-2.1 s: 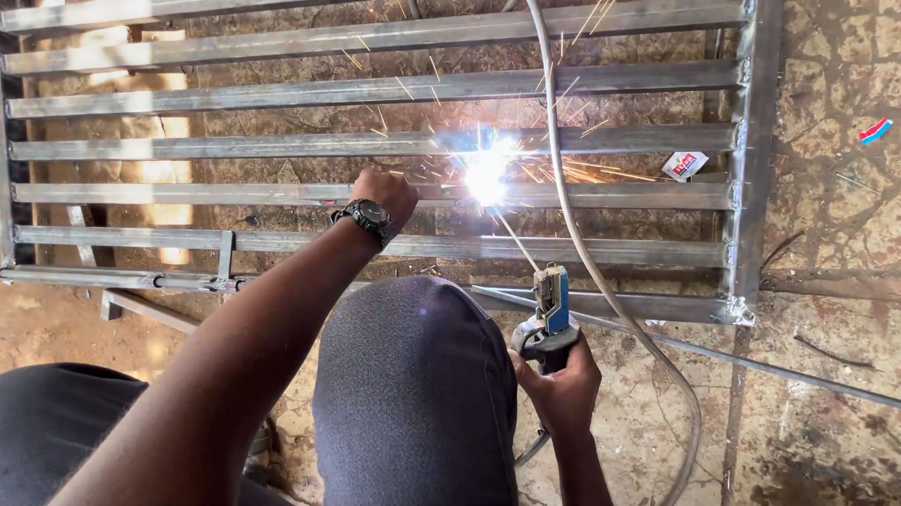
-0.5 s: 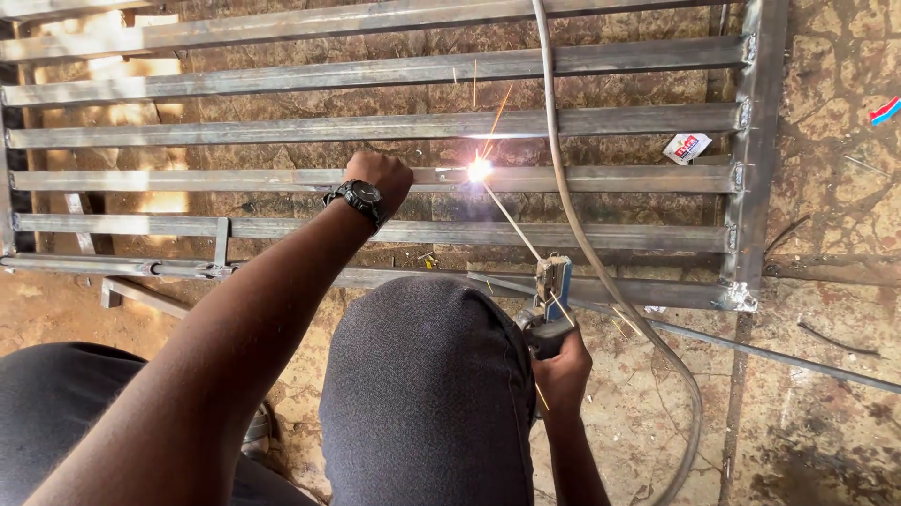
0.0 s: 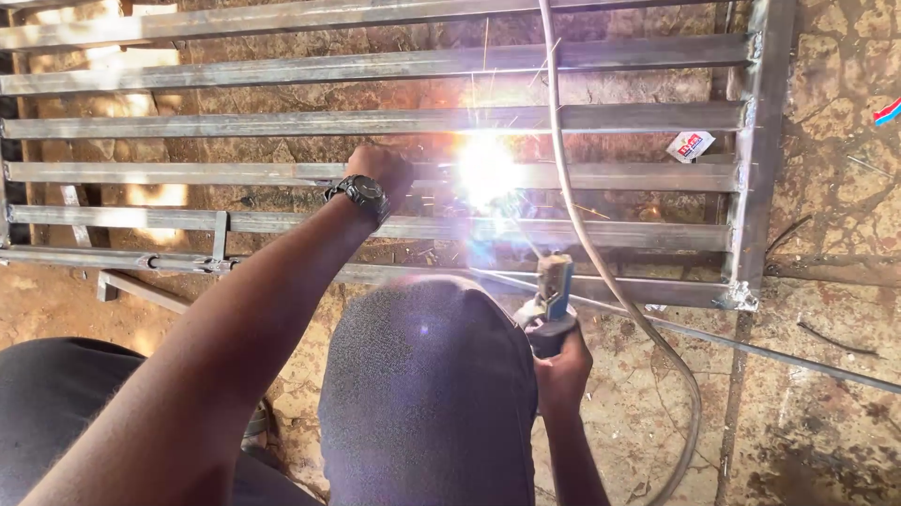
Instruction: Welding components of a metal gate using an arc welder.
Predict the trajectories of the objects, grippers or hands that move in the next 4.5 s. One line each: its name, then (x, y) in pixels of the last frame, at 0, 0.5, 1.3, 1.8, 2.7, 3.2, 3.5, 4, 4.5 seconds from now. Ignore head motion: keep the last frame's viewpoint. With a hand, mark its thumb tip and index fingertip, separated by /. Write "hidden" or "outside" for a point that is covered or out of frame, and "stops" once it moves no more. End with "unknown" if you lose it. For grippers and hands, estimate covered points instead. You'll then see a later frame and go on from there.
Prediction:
blue and black electrode holder with welding rod: (550, 315) (560, 314) (556, 313) (563, 314) (578, 312) stops
right hand: (520, 332)/(545, 317) (525, 335)/(546, 324) (521, 333)/(543, 318) (526, 339)/(547, 318) (550, 331)/(567, 306) (551, 330)/(564, 317) stops

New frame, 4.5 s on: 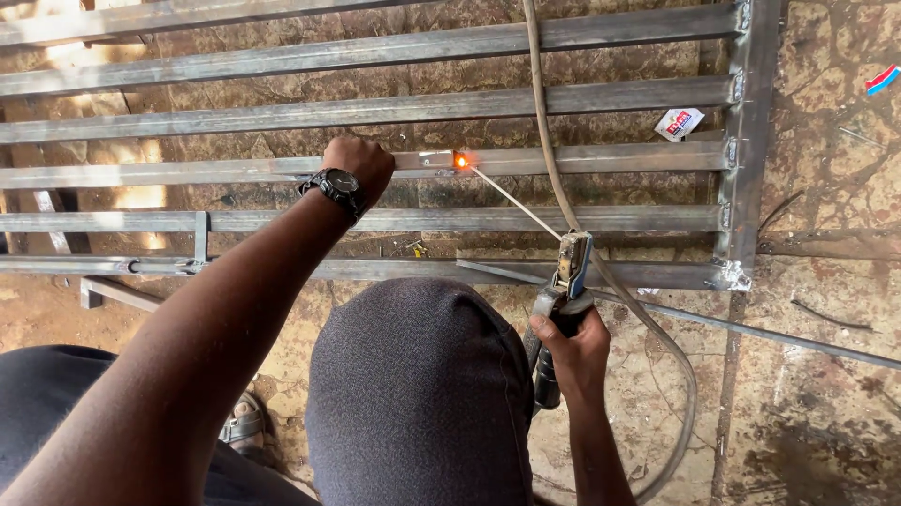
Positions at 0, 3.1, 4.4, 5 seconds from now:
blue and black electrode holder with welding rod: (566, 297) (885, 79) (535, 120) (559, 133)
left hand: (372, 180)/(358, 179) (425, 177)/(415, 141) (512, 361)/(526, 343) (517, 369)/(526, 355)
right hand: (537, 321)/(549, 306) (831, 88)/(850, 113) (506, 156)/(563, 126) (533, 165)/(596, 147)

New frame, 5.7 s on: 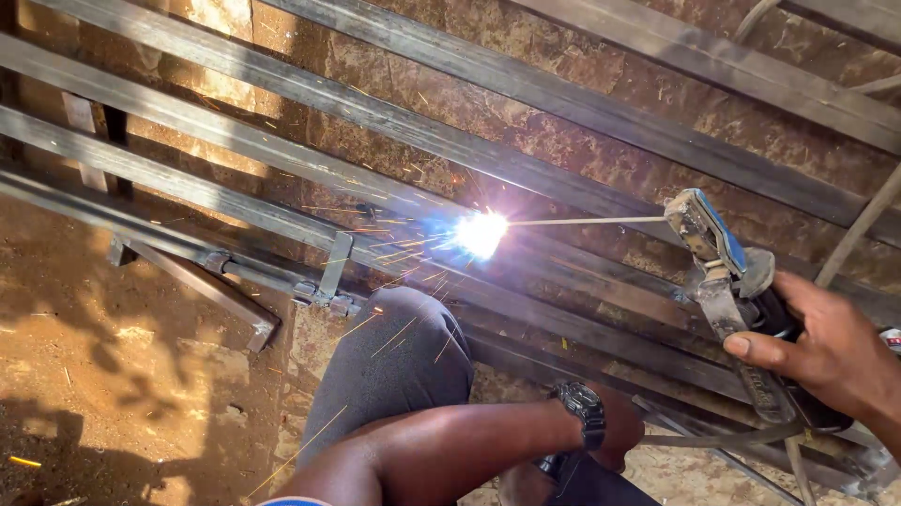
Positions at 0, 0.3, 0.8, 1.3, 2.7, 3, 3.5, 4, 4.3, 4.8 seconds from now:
blue and black electrode holder with welding rod: (739, 294) (758, 276) (757, 288) (752, 303) (754, 302) (753, 303) (755, 299) (752, 302) stops
left hand: (618, 468)/(608, 439) (614, 462)/(609, 440) (606, 448)/(598, 427) (612, 468)/(599, 444) (618, 479)/(611, 453) (617, 480)/(610, 454) (616, 475)/(603, 448) (616, 481)/(608, 454) stops
right hand: (727, 337)/(745, 303) (754, 324)/(752, 283) (751, 330)/(759, 293) (752, 341)/(763, 309) (741, 344)/(758, 301) (745, 343)/(754, 300) (743, 339)/(758, 302) (742, 343)/(757, 308) (744, 349)/(756, 300) (744, 345)/(759, 309)

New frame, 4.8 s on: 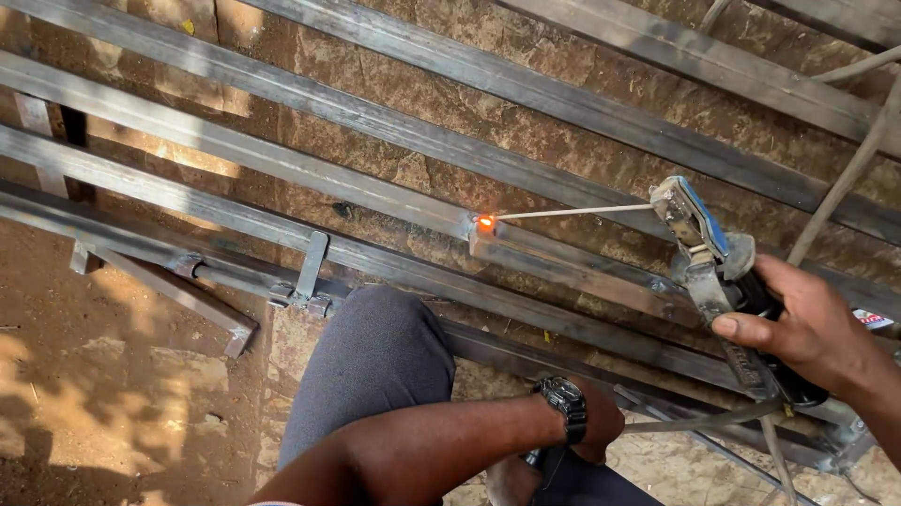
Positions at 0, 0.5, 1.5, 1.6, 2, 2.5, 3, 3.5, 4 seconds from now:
blue and black electrode holder with welding rod: (724, 278) (719, 287) (720, 293) (718, 294) (725, 300) outside outside outside outside
left hand: (601, 462)/(593, 434) (599, 467)/(591, 441) (600, 472)/(591, 443) (600, 473)/(592, 444) (600, 476)/(594, 447) (606, 476)/(592, 446) (603, 477)/(591, 443) (600, 481)/(585, 449) (595, 482)/(587, 459)
right hand: (712, 317)/(725, 281) (707, 325)/(724, 278) (705, 334)/(731, 288) (704, 335)/(730, 287) (708, 341)/(734, 285) outside outside outside outside

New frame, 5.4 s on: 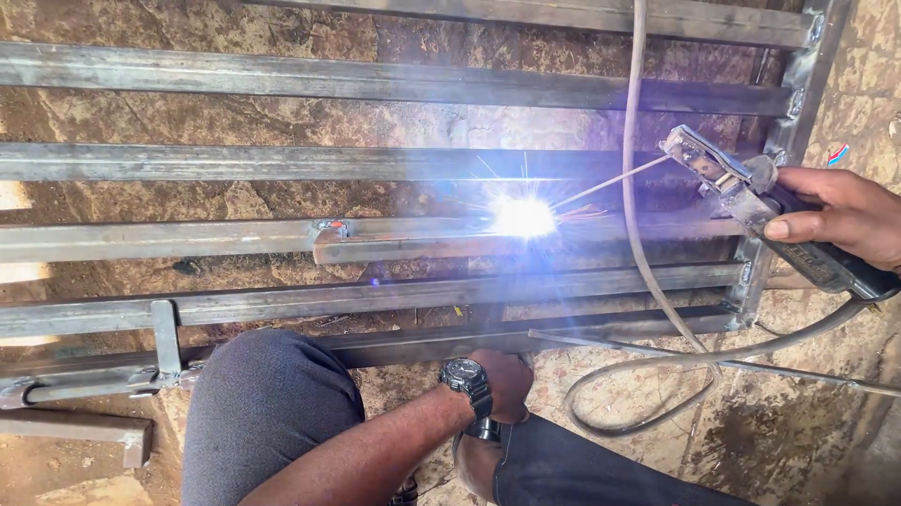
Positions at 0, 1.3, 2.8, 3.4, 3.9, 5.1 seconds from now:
right hand: (771, 229)/(765, 214) (766, 228)/(765, 218) (756, 224)/(756, 202) (754, 228)/(752, 209) (757, 220)/(754, 197) (746, 231)/(736, 200)

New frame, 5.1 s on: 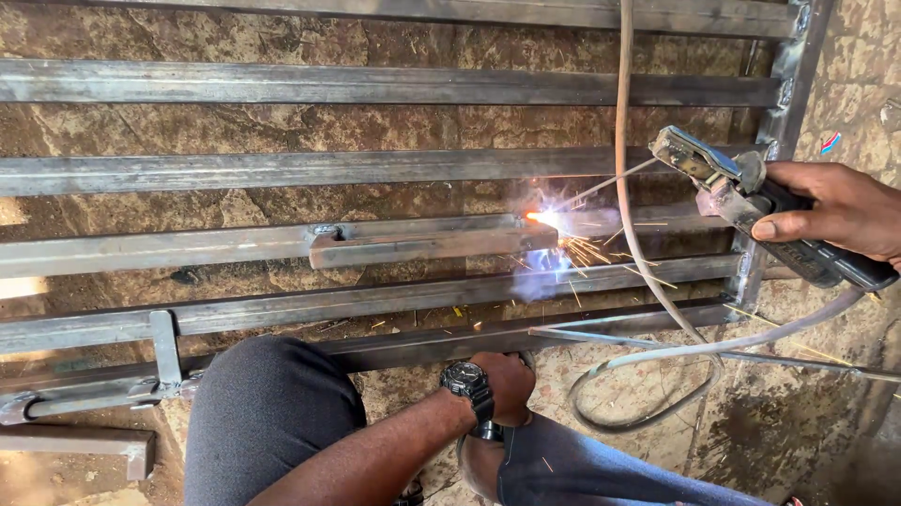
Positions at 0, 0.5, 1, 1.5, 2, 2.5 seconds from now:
blue and black electrode holder with welding rod: (753, 204) (794, 207) (749, 305) (663, 304) (606, 245) (594, 245)
left hand: (529, 419)/(509, 393) (515, 389)/(504, 378) (487, 346)/(468, 323) (416, 160)/(397, 112) (346, 140)/(338, 127) (336, 126)/(330, 117)
right hand: (755, 229)/(745, 199) (804, 235)/(794, 218) (715, 350)/(724, 311) (643, 328)/(646, 295) (596, 273)/(586, 240) (579, 275)/(574, 229)

